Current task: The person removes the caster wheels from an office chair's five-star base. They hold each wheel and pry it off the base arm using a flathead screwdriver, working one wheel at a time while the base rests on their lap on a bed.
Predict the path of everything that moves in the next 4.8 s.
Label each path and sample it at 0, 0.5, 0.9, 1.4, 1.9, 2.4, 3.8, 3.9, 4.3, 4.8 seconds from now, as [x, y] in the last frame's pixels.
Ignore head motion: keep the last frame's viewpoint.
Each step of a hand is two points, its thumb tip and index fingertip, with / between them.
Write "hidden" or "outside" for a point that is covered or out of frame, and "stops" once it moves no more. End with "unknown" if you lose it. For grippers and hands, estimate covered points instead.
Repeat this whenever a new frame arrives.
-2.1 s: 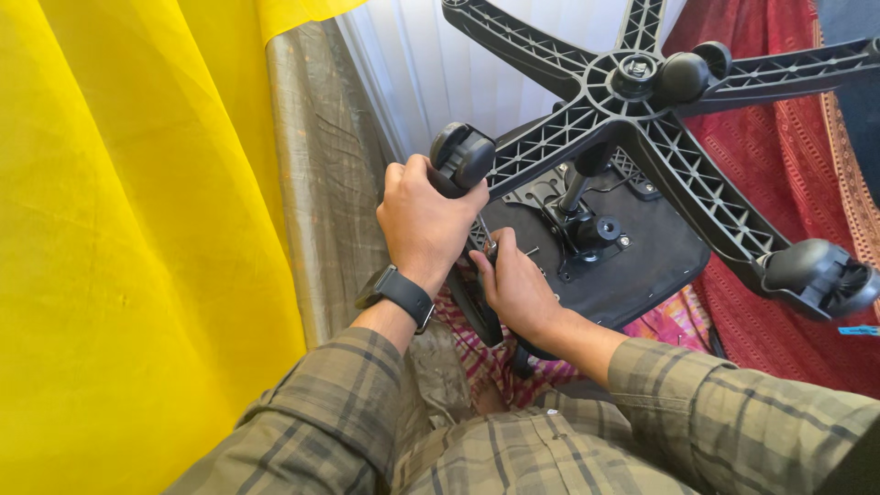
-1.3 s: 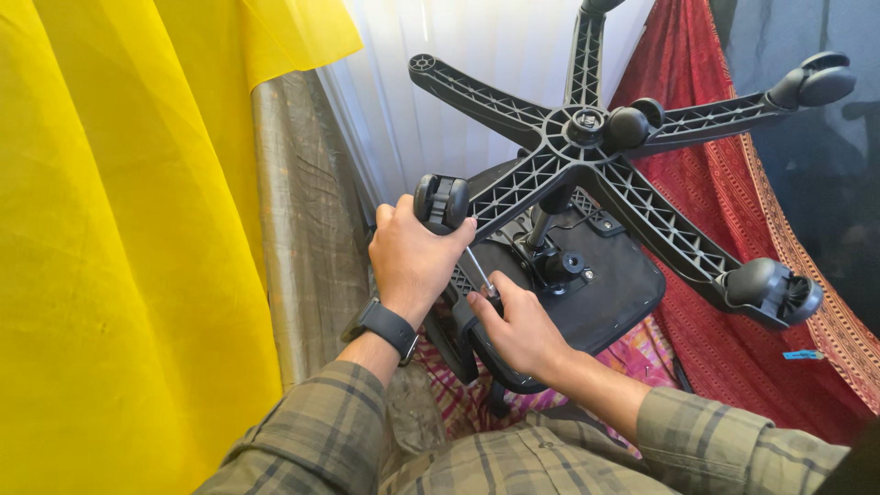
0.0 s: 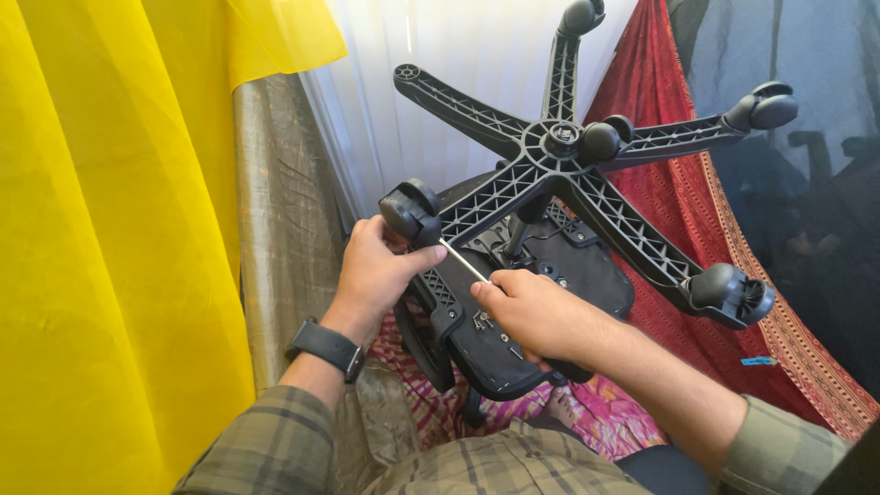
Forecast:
flathead screwdriver: [492, 287] [469, 292] [457, 285] [443, 290] [468, 301] [460, 303] hidden hidden [460, 304] [548, 299]
black five-star chair base: [557, 144] [545, 149] [558, 144] [567, 140] [564, 143] [574, 143] [576, 137] [574, 137] stops
black caster wheel: [411, 212] [396, 217] [417, 218] [419, 207] [423, 211] [437, 217] [447, 202] [443, 204] [439, 195] [460, 98]
left hand: [442, 253]/[421, 238] [414, 253]/[398, 222] [446, 252]/[415, 200] [462, 245]/[415, 206] [464, 248]/[423, 209] [471, 234]/[419, 219] [466, 218]/[405, 215] [463, 219]/[401, 219] [461, 226]/[405, 230] [478, 159]/[444, 151]
right hand: [478, 287]/[497, 318] [455, 290]/[474, 318] [440, 278]/[456, 298] [437, 295]/[449, 307] [465, 307]/[477, 327] [453, 308]/[462, 322] [441, 304]/[431, 301] [434, 309]/[428, 299] [452, 301]/[461, 321] [530, 305]/[538, 321]

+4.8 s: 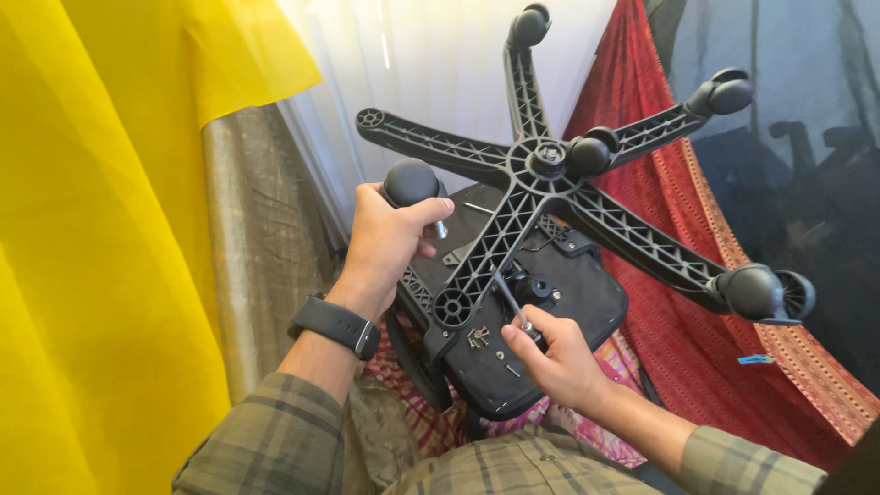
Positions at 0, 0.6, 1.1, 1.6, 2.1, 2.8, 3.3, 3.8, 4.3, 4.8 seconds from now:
flathead screwdriver: [524, 323] [637, 209] [647, 166] [621, 167] [670, 149] [604, 248] [494, 246] [454, 287] [479, 312] [454, 319]
black five-star chair base: [542, 164] [542, 164] [542, 164] [541, 138] [541, 134] [541, 136] [538, 134] [535, 133] [543, 137] [544, 137]
black caster wheel: [413, 187] [523, 87] [528, 94] [550, 73] stops
black caster wheel: [767, 293] [767, 293] [767, 293] [767, 293] [767, 293] [767, 293] [420, 278] [372, 238] [370, 228] [365, 228]
left hand: [447, 201]/[416, 191] [515, 133]/[484, 102] [504, 165]/[476, 110] [502, 273]/[458, 209] [415, 243]/[403, 205] [460, 322]/[474, 293] [412, 344]/[417, 270] [359, 268]/[344, 209] [390, 273]/[369, 228] [399, 269]/[374, 234]
right hand: [507, 330]/[515, 345] [612, 205]/[614, 231] [617, 164]/[617, 192] [592, 173]/[608, 192] [630, 172]/[649, 182] [570, 288]/[592, 285] [464, 266]/[479, 266] [448, 311]/[444, 302] [464, 337]/[469, 322] [440, 332]/[453, 329]

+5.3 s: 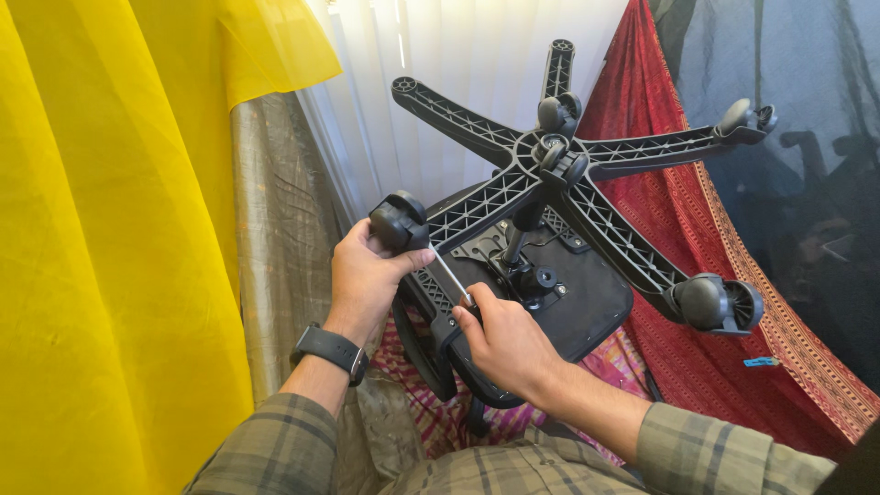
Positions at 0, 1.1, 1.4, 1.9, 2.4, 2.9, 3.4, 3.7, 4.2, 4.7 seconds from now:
flathead screwdriver: [469, 300] [459, 282] [455, 286] [445, 289] [442, 284] [462, 290] [477, 307] [471, 310] [449, 318] [433, 310]
black caster wheel: [399, 223] [407, 220] [402, 219] [394, 224] [394, 223] [393, 229] [393, 236] [393, 237] [395, 243] [388, 237]
left hand: [429, 257]/[408, 223] [432, 261]/[408, 219] [429, 258]/[405, 220] [420, 261]/[398, 226] [420, 259]/[398, 227] [435, 255]/[392, 221] [428, 259]/[412, 228] [436, 253]/[411, 227] [439, 244]/[405, 228] [430, 235]/[395, 225]
right hand: [457, 309]/[468, 307] [446, 294]/[467, 290] [440, 292]/[459, 294] [432, 295]/[450, 296] [432, 293]/[447, 294] [450, 305]/[473, 299] [462, 321]/[483, 320] [454, 321]/[476, 321] [435, 325]/[456, 324] [422, 320]/[438, 314]

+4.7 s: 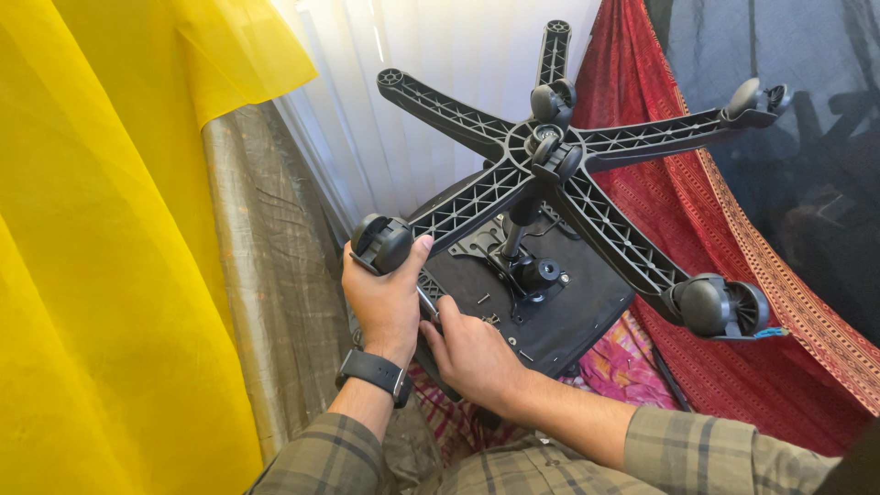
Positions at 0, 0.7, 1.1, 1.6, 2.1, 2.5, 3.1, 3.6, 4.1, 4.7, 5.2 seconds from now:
flathead screwdriver: [435, 315] [460, 318] [455, 311] [445, 310] [465, 300] [438, 292] [443, 296] [462, 292] [464, 285] [441, 299] [431, 298]
black caster wheel: [381, 243] [380, 238] [385, 241] [377, 238] [376, 238] [375, 237] [371, 228] [376, 218] [402, 217] [394, 212] [389, 207]
left hand: [424, 238]/[387, 231] [421, 240]/[389, 228] [424, 248]/[394, 237] [411, 255]/[384, 231] [410, 258]/[389, 226] [408, 258]/[387, 233] [403, 260]/[381, 229] [395, 257]/[379, 224] [381, 245]/[384, 217] [402, 243]/[377, 220] [397, 237]/[374, 223]
right hand: [424, 327]/[440, 319] [446, 332]/[467, 333] [439, 315]/[456, 320] [432, 329]/[451, 326] [446, 315]/[467, 316] [423, 308]/[445, 313] [431, 310]/[449, 306] [449, 306]/[466, 313] [440, 302]/[468, 307] [423, 313]/[450, 313] [417, 307]/[439, 305]

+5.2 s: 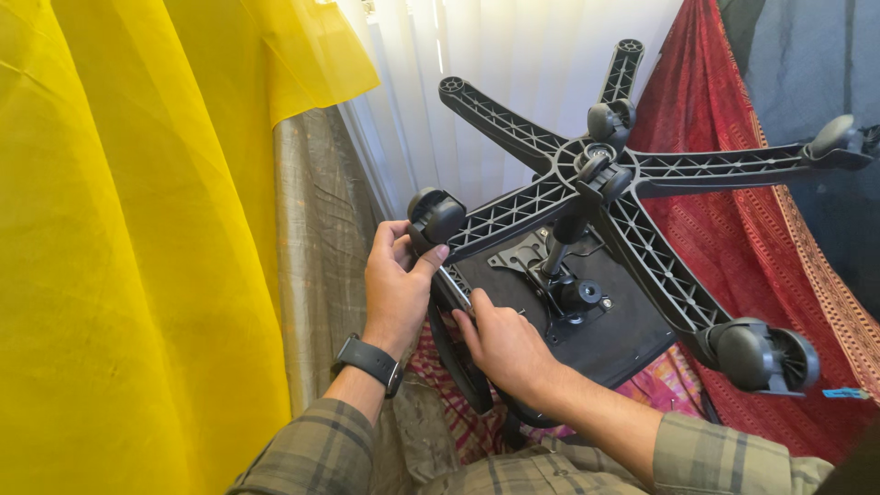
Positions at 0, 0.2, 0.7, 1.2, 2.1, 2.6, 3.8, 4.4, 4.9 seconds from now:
flathead screwdriver: [467, 307] [470, 310] [492, 304] [468, 291] [501, 305] [574, 261] [700, 175] [706, 177] [703, 195]
black caster wheel: [436, 216] [436, 216] [441, 212] [431, 220] [446, 220] [523, 136] [601, 107] [599, 108] [601, 124]
left hand: [440, 245]/[421, 230] [443, 247]/[424, 228] [446, 247]/[424, 225] [444, 246]/[418, 233] [455, 245]/[430, 224] [507, 172]/[478, 160] [566, 152]/[529, 139] [568, 156]/[533, 144] [543, 187]/[527, 174]
right hand: [454, 314]/[475, 315] [460, 319]/[481, 322] [473, 309]/[498, 318] [456, 299]/[474, 305] [481, 309]/[499, 318] [545, 259]/[553, 277] [661, 168]/[670, 189] [667, 167]/[676, 189] [662, 220]/[683, 220]

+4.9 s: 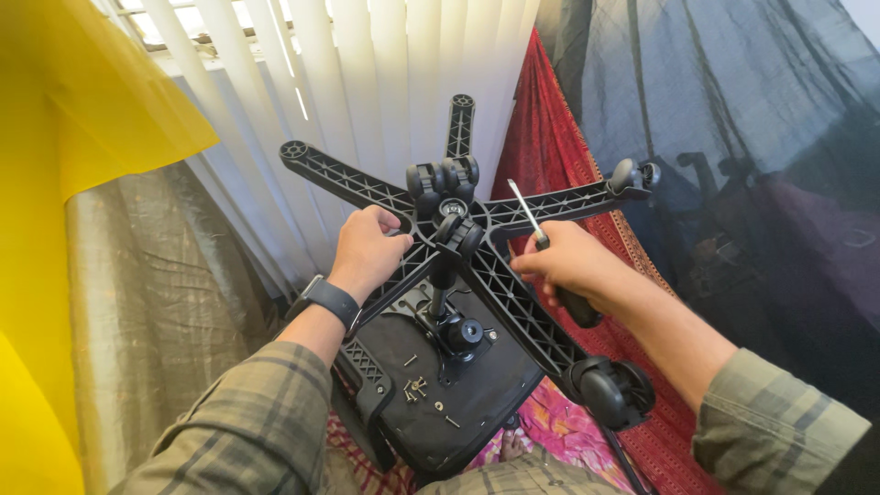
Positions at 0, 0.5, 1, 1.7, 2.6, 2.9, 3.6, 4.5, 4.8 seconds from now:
flathead screwdriver: [543, 242] [535, 271] [477, 283] [439, 277] [392, 297] [367, 355] [351, 362] [333, 370] [339, 368]
black five-star chair base: [451, 220] [446, 224] [442, 221] [438, 223] [430, 230] [430, 232] [430, 231] [434, 226] [433, 223]
black caster wheel: [615, 392] [615, 392] [615, 392] [615, 392] [257, 331] [252, 328] [247, 329] [242, 323] [252, 306]
left hand: [409, 239]/[394, 226] [350, 302]/[355, 270] [358, 315]/[344, 293] [303, 339]/[312, 341] [290, 347]/[261, 300] [296, 328]/[264, 300] [283, 320]/[259, 287] [288, 329]/[251, 291] [289, 328]/[253, 284]
right hand: [513, 267]/[530, 265] [510, 309]/[530, 296] [446, 312]/[471, 303] [411, 302]/[438, 299] [363, 312]/[384, 314] [351, 372]/[365, 367] [337, 381]/[342, 362] [327, 386]/[330, 365] [334, 387]/[335, 357]

